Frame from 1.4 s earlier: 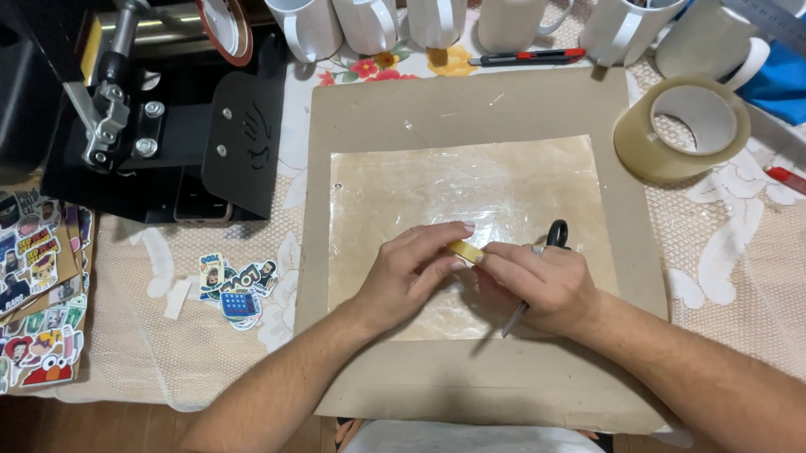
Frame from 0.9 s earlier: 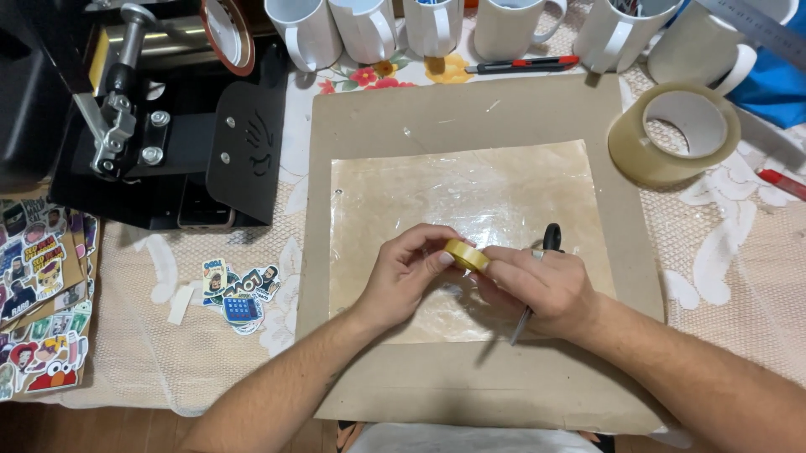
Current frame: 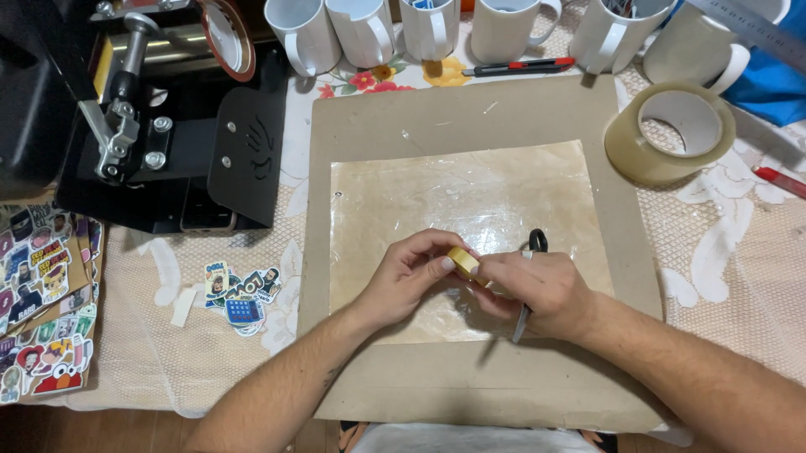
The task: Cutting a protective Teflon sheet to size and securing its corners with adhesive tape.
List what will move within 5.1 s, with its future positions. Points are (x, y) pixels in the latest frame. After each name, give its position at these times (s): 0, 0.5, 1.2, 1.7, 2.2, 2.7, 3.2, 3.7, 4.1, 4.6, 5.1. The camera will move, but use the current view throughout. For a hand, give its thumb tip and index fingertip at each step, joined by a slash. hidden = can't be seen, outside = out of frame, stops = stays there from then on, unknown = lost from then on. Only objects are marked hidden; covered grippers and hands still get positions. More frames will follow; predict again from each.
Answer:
left hand: (455, 255)/(468, 242) (461, 267)/(471, 253) (465, 271)/(478, 257) (463, 269)/(475, 261) (463, 268)/(475, 258) (466, 271)/(470, 256) (460, 268)/(469, 261) (468, 272)/(475, 256) (452, 257)/(463, 247) (459, 264)/(468, 255) (458, 263)/(473, 247)

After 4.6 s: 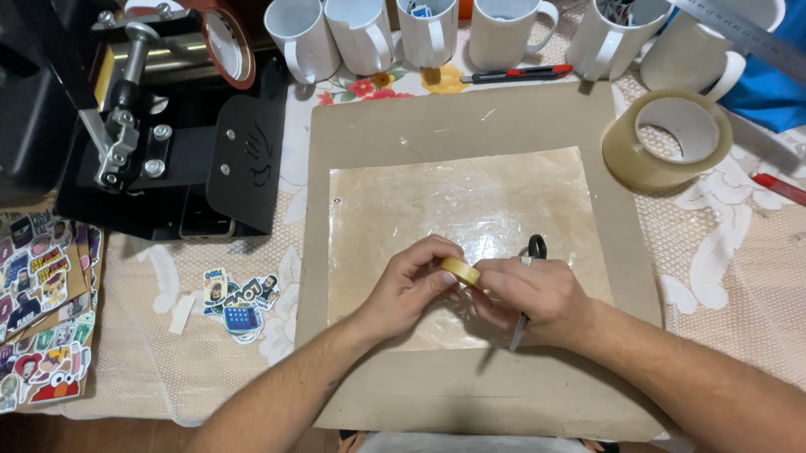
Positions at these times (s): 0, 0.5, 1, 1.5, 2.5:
left hand: (456, 271)/(465, 262) (455, 270)/(470, 254) (448, 264)/(461, 252) (450, 262)/(464, 253) (450, 262)/(456, 245)

